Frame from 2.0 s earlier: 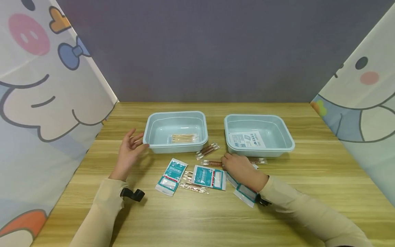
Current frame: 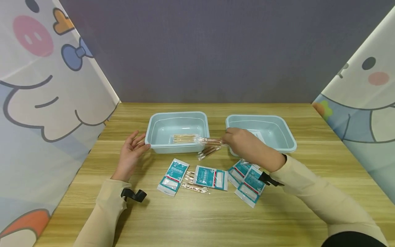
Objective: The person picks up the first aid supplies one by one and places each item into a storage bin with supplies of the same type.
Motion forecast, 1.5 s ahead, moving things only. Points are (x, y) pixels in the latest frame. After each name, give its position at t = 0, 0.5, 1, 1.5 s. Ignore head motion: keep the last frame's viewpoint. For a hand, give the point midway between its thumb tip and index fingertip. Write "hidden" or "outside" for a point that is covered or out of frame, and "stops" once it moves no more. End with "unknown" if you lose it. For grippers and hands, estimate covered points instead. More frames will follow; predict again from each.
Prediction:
clear pack of brown cotton swabs: (210, 141) (202, 132) (193, 122) (183, 116)
right hand: (224, 144) (213, 133) (202, 121) (190, 115)

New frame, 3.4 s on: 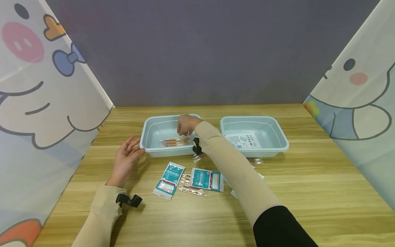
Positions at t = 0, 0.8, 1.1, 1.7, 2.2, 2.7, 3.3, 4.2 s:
right hand: (176, 135) (177, 128) (185, 125) (197, 138) (201, 157) (201, 163) (204, 168) (203, 169)

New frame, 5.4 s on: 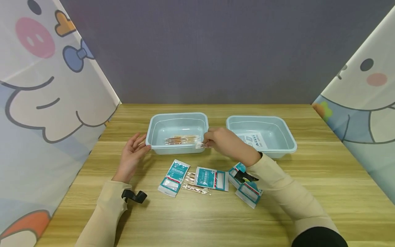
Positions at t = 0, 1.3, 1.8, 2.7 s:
clear pack of brown cotton swabs: (206, 144) (185, 118) (183, 118) (186, 127)
right hand: (205, 147) (182, 116) (178, 116) (181, 125)

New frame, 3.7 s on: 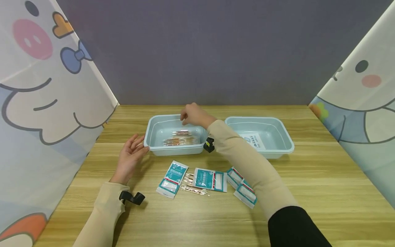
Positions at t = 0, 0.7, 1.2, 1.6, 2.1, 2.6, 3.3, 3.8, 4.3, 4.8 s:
right hand: (180, 122) (190, 124) (202, 133) (214, 142) (234, 153) (253, 167) (266, 172) (266, 172) stops

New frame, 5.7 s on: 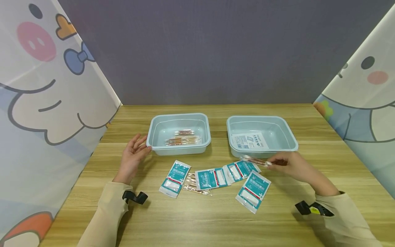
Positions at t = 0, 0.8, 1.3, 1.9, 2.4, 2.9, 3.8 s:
clear pack of brown cotton swabs: (257, 161) (239, 138) (224, 129) (212, 122) (201, 117) (188, 118) (180, 134)
right hand: (271, 169) (252, 149) (236, 140) (222, 132) (211, 125) (197, 125) (185, 137)

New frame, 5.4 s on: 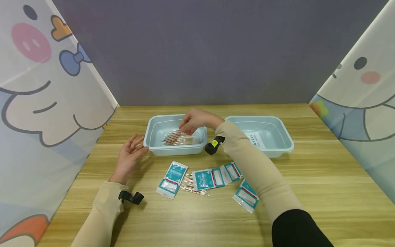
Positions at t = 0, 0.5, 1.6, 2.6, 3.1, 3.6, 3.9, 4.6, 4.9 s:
wide clear pack of brown cotton swabs: (194, 185) (194, 185) (194, 185) (195, 185) (196, 181) (197, 179) (196, 175) (195, 164) (194, 156)
right hand: (178, 131) (183, 136) (187, 174) (187, 191) (190, 185) (192, 181) (190, 175) (190, 159) (191, 150)

